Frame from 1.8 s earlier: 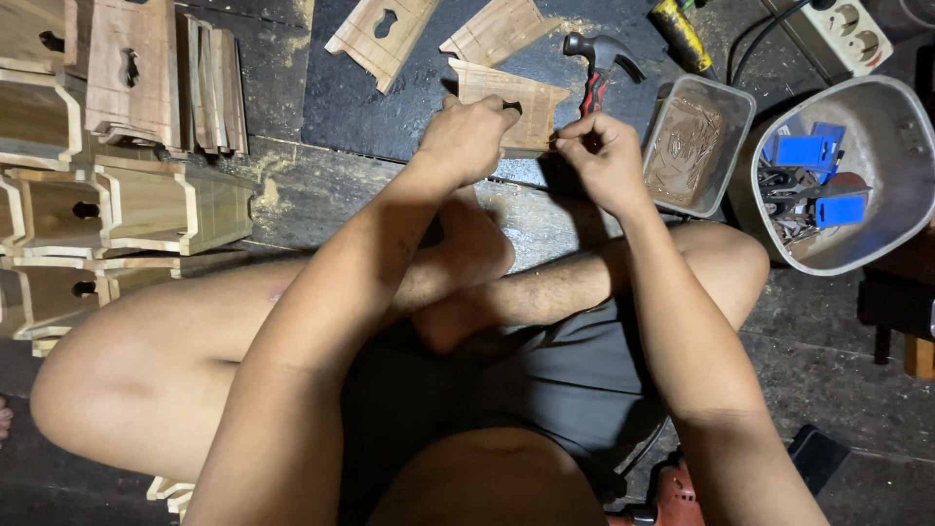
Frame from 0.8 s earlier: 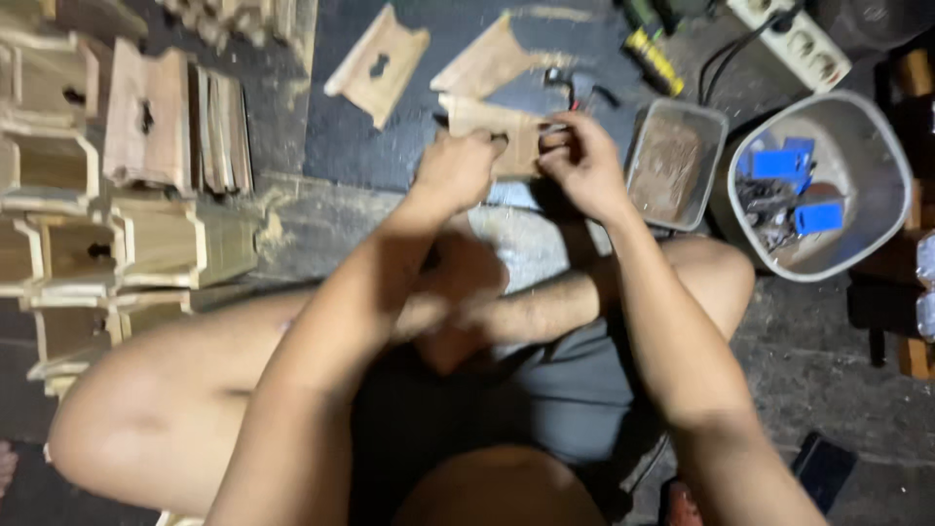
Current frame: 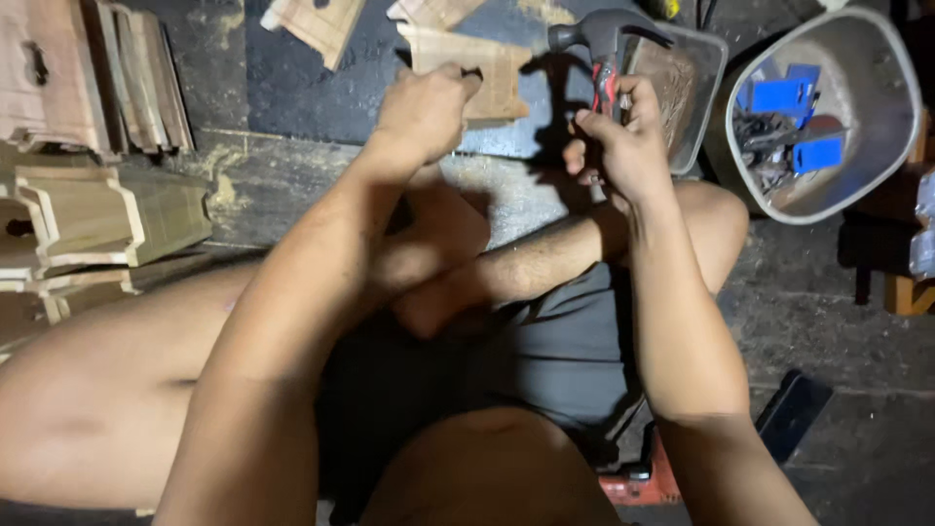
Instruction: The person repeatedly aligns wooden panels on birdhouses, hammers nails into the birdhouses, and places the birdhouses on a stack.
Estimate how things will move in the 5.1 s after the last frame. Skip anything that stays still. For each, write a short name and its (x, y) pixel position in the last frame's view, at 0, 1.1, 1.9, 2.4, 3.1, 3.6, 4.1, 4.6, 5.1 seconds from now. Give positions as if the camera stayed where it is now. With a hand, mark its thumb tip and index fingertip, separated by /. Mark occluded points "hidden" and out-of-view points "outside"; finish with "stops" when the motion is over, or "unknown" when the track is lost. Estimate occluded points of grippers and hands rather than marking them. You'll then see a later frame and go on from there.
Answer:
claw hammer with red and black handle: (605, 76) (588, 126) (549, 118) (575, 113) (575, 118) (545, 108) (538, 112) (542, 112) (548, 104)
partly built wooden birdhouse with keyhole panel: (473, 70) (467, 64) (469, 61) (478, 72) (481, 78) (474, 69) (463, 61) (466, 58) (456, 51)
left hand: (443, 99)/(464, 95) (442, 99)/(466, 73) (444, 100)/(465, 82) (444, 104)/(462, 79) (463, 107)/(463, 72) (465, 109)/(462, 74) (447, 103)/(459, 77) (446, 100)/(462, 81) (458, 93)/(462, 82)
right hand: (581, 109)/(608, 90) (566, 160)/(595, 153) (539, 166)/(562, 108) (559, 159)/(592, 105) (558, 162)/(589, 107) (541, 154)/(556, 92) (546, 150)/(554, 111) (551, 151)/(557, 107) (552, 151)/(563, 113)

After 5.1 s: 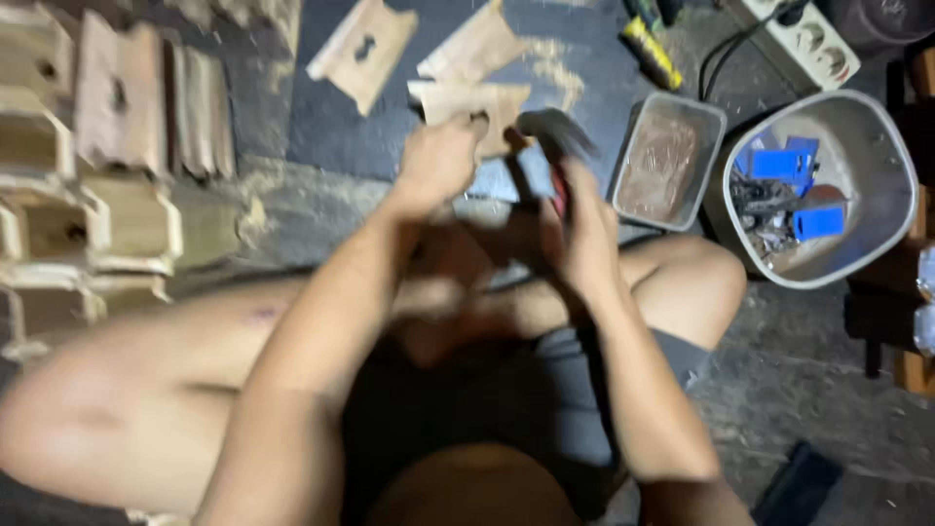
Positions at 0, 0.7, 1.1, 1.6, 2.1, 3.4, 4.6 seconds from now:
claw hammer with red and black handle: (555, 164) (572, 121) stops
partly built wooden birdhouse with keyhole panel: (476, 114) (495, 128) (486, 121) (497, 125) (483, 124) (479, 109) (495, 122)
left hand: (475, 149)/(480, 140) (466, 174)/(492, 127) (444, 159)/(446, 136) (446, 164)/(446, 146) (450, 160)/(445, 154) stops
right hand: (556, 206)/(568, 173) (607, 135)/(616, 121) (642, 188)/(643, 181) (655, 163)/(656, 150) (499, 142)/(492, 138) (470, 143)/(479, 144) (570, 156)/(601, 132)

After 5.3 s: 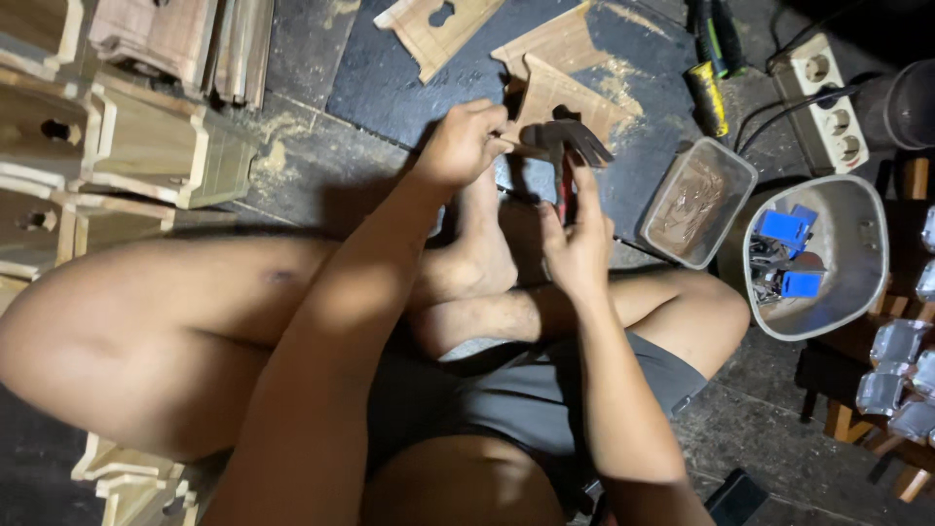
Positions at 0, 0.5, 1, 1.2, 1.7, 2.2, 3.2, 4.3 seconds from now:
claw hammer with red and black handle: (564, 168) (561, 173) (559, 167) (550, 175) (588, 190) (670, 151) (670, 151) (650, 158)
left hand: (512, 142)/(497, 135) (517, 141)/(496, 137) (507, 148)/(489, 146) (511, 148)/(493, 145) (508, 143)/(497, 138) (540, 130)/(519, 82) (567, 128)/(557, 99) (564, 123)/(551, 93)
right hand: (552, 206)/(579, 167) (546, 205)/(585, 162) (545, 211)/(569, 192) (537, 208)/(562, 191) (560, 211)/(595, 176) (663, 190)/(671, 182) (590, 157)/(586, 151) (607, 173)/(635, 167)

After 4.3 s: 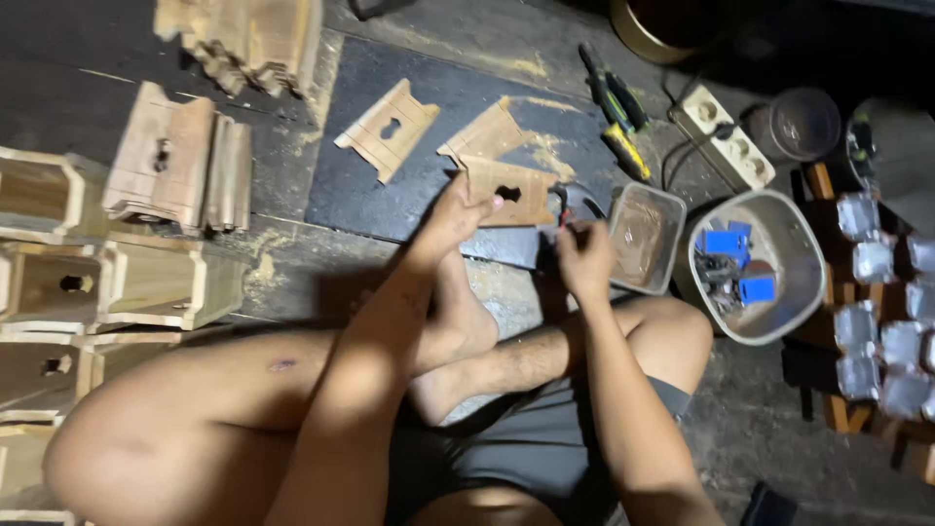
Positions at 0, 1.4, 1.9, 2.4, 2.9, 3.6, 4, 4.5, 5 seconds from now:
claw hammer with red and black handle: (565, 219) (549, 240) (544, 239) (539, 239) (549, 234) (594, 199) (581, 201) stops
partly built wooden birdhouse with keyhole panel: (508, 194) (504, 194) (500, 190) (496, 185) (489, 195) (504, 194) (532, 195) (434, 178) (448, 139)
plain wooden side panel: (485, 133) (485, 133) (485, 133) (485, 133) (485, 133) (485, 133) (485, 133) (477, 129) (479, 190)
left hand: (504, 198)/(489, 175) (499, 197)/(477, 175) (495, 200)/(475, 171) (495, 198)/(474, 173) (496, 195)/(475, 166) (503, 202)/(478, 169) (543, 180)/(519, 137) (451, 202)/(404, 138) (455, 189)/(437, 111)
right hand: (551, 230)/(574, 221) (540, 268)/(552, 229) (534, 270)/(549, 243) (532, 271)/(539, 248) (538, 264)/(547, 253) (574, 209)/(593, 186) (532, 232)/(548, 205) (489, 169)/(500, 117) (505, 201)/(509, 188)

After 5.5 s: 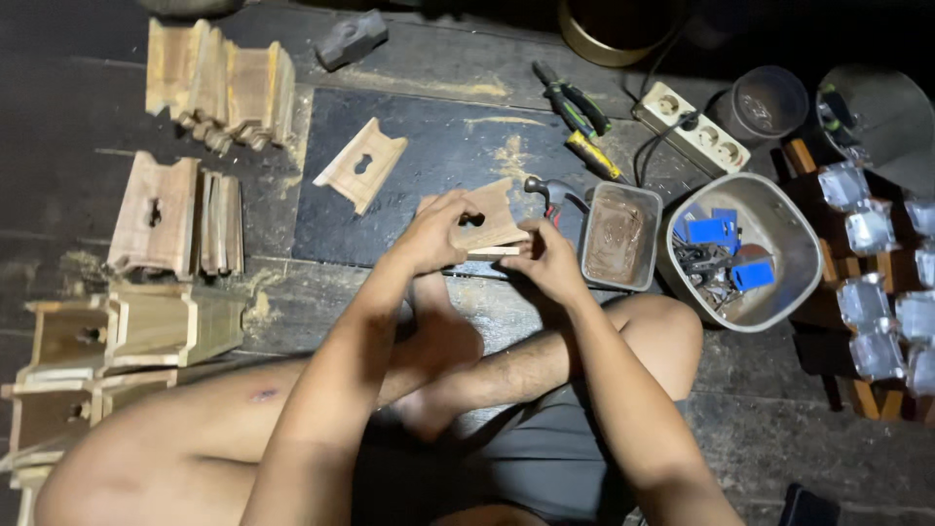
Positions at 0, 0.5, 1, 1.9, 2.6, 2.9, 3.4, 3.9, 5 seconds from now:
plain wooden side panel: (494, 251) (470, 259) (469, 258) (470, 258) hidden hidden hidden hidden hidden
left hand: (463, 262)/(475, 221) (439, 255)/(438, 235) (437, 257)/(435, 237) (444, 257)/(435, 224) (489, 263)/(486, 241) (488, 263)/(482, 246) (485, 263)/(483, 245) (484, 262)/(486, 241) (478, 255)/(483, 238)
right hand: (500, 267)/(515, 235) (513, 257)/(524, 250) (511, 262)/(523, 250) (514, 258)/(529, 253) (510, 265)/(527, 261) (518, 263)/(536, 260) (597, 245)/(591, 229) (604, 263)/(607, 259) (530, 274)/(530, 262)

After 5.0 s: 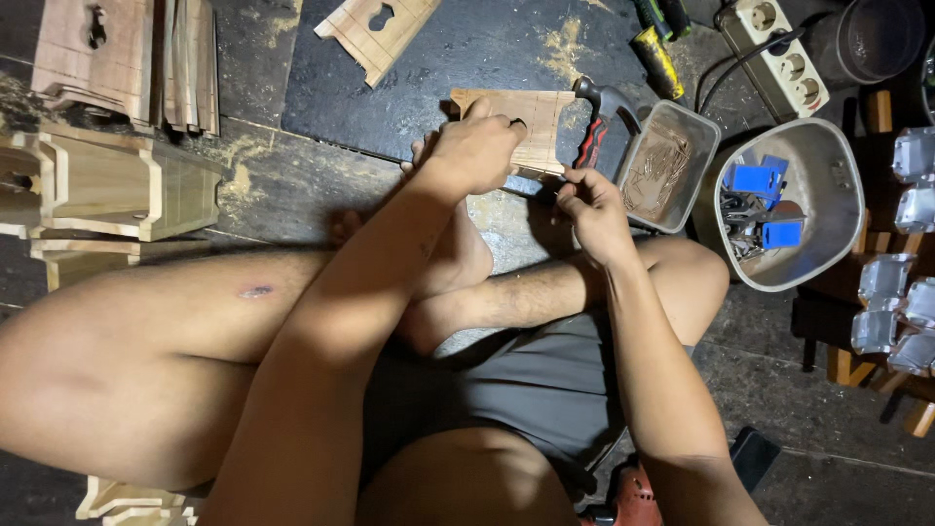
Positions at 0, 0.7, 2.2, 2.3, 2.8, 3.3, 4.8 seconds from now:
right hand: (558, 195)/(562, 181) (563, 209)/(562, 177) (535, 214)/(565, 162) (535, 214)/(565, 162) (534, 214)/(566, 164) (579, 160)/(585, 157) (550, 164)/(541, 155)

